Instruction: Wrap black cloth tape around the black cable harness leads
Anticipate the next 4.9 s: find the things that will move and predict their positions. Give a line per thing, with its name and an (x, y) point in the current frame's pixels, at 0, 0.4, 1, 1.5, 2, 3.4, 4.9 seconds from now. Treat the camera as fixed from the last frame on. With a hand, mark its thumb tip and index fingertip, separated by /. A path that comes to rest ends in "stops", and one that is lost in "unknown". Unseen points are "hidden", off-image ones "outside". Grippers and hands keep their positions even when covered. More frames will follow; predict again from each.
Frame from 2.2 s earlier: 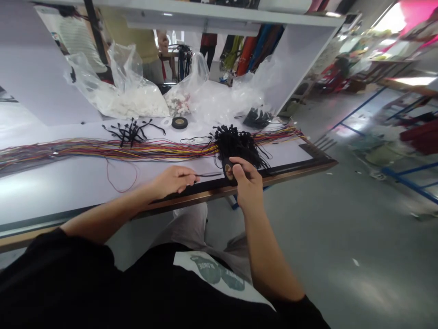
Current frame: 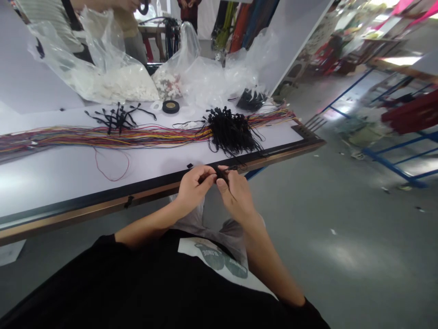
black cloth tape roll: (221, 174) (223, 165) (218, 189) (219, 168) (199, 165) (205, 168) (212, 195)
black cable harness lead: (212, 177) (218, 181) (223, 177) (217, 180) (216, 180) (225, 181) (236, 175)
left hand: (214, 175)/(213, 178) (221, 182)/(212, 183) (218, 181)/(213, 181) (213, 181)/(212, 183) (215, 167)/(208, 177) (210, 172)/(212, 177) (222, 221)/(222, 177)
right hand: (218, 178)/(215, 170) (223, 178)/(214, 171) (229, 176)/(225, 179) (219, 177)/(216, 174) (217, 180)/(214, 182) (225, 173)/(227, 180) (232, 166)/(235, 176)

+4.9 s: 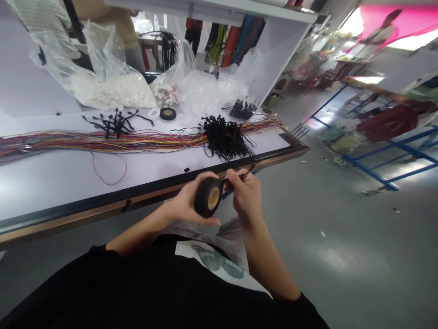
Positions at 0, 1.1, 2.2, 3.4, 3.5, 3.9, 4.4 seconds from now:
black cloth tape roll: (209, 196) (206, 175) (210, 169) (212, 166) (212, 165) (205, 176) (218, 189)
black cable harness lead: (231, 177) (228, 183) (233, 177) (247, 185) (247, 186) (247, 180) (250, 182)
left hand: (219, 220)/(218, 179) (204, 166)/(216, 181) (216, 183)/(211, 181) (215, 182)/(215, 176) (217, 178)/(212, 171) (224, 192)/(213, 183) (218, 190)/(215, 189)
right hand: (227, 169)/(230, 179) (220, 180)/(225, 184) (221, 177)/(226, 179) (221, 178)/(224, 184) (219, 179)/(223, 187) (224, 178)/(226, 187) (223, 178)/(229, 188)

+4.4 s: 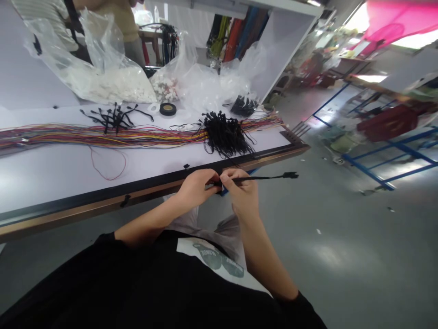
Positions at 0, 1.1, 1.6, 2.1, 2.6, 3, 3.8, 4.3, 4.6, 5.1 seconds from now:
black cloth tape roll: (218, 186) (215, 180) (207, 180) (194, 161) (181, 166) (188, 163) (234, 159) (229, 160) (229, 157) (225, 155)
black cable harness lead: (250, 178) (196, 166) (186, 167) (172, 157) (168, 164) (183, 161) (119, 119) (109, 127) stops
left hand: (217, 186)/(215, 186) (207, 186)/(203, 184) (197, 185)/(191, 193) (184, 171)/(179, 175) (182, 190)/(172, 198) (179, 173)/(173, 179) (146, 135)/(142, 138) (206, 172)/(211, 167) (208, 163)/(208, 159) (215, 156)/(214, 152)
right hand: (223, 174)/(229, 184) (209, 180)/(204, 178) (200, 184)/(197, 180) (186, 168)/(186, 168) (173, 160)/(173, 159) (181, 151)/(185, 155) (231, 162)/(233, 153) (227, 163)/(229, 153) (225, 161)/(226, 150) (226, 160)/(226, 150)

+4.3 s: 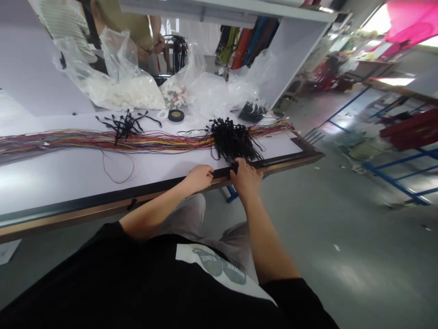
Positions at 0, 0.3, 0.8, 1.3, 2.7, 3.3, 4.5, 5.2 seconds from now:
black cloth tape roll: (235, 167) (235, 164) (231, 162) (227, 185) (242, 172) (241, 206) (227, 177) (218, 191)
black cable harness lead: hidden hidden (220, 167) (220, 175) (229, 184) (229, 191) (232, 187) (242, 191)
left hand: (211, 179)/(217, 173) (213, 170)/(213, 165) (220, 163)/(219, 158) (223, 163)/(225, 164) (231, 180)/(222, 185) (233, 188)/(226, 190) (228, 187)/(223, 185) (227, 217)/(231, 186)
right hand: (233, 170)/(235, 160) (231, 168)/(232, 157) (232, 167)/(232, 157) (220, 184)/(226, 174) (238, 186)/(230, 177) (249, 184)/(241, 191) (237, 184)/(238, 192) (242, 183)/(245, 192)

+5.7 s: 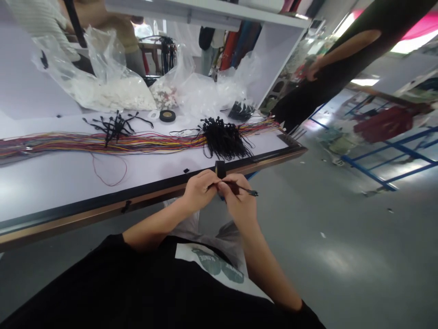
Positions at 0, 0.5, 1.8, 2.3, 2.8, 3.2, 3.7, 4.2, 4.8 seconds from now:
black cloth tape roll: (220, 170) (210, 178) (215, 194) (204, 168) (210, 180) (211, 163) (215, 198) (210, 172) (204, 172)
black cable harness lead: (231, 186) (242, 186) (236, 186) (229, 191) (235, 191) (232, 186) (245, 187) (241, 193) (247, 190)
left hand: (217, 183)/(217, 187) (227, 201)/(220, 184) (218, 205)/(215, 189) (216, 178)/(212, 178) (213, 205)/(210, 194) (211, 181)/(208, 175) (216, 231)/(214, 197) (208, 184)/(209, 189) (212, 181)/(213, 174)
right hand: (221, 182)/(222, 183) (230, 178)/(231, 186) (219, 181)/(224, 188) (216, 183)/(218, 187) (218, 182)/(223, 190) (219, 180)/(219, 185) (222, 179)/(223, 186) (213, 181)/(216, 185) (220, 178)/(222, 188)

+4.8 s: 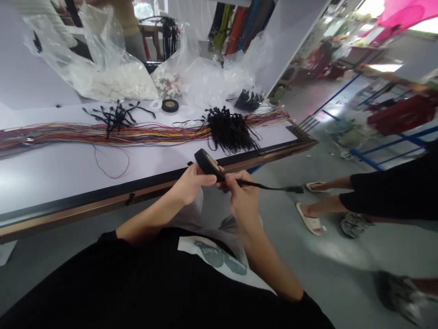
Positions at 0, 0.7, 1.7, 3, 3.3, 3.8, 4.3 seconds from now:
black cloth tape roll: (209, 165) (213, 176) (218, 182) (213, 187) (212, 184) (230, 153) (198, 163)
black cable harness lead: (255, 185) (246, 177) (211, 164) (197, 180) (198, 176) (195, 176) (192, 162)
left hand: (219, 175)/(218, 167) (216, 180)/(212, 184) (214, 178)/(209, 179) (203, 196)/(199, 203) (202, 193)/(200, 197) (200, 199)/(194, 204) (193, 187)/(188, 194)
right hand: (226, 171)/(227, 182) (225, 171)/(228, 180) (214, 181)/(208, 172) (206, 194)/(203, 184) (206, 189)/(203, 182) (222, 154)/(215, 146) (193, 165)/(198, 151)

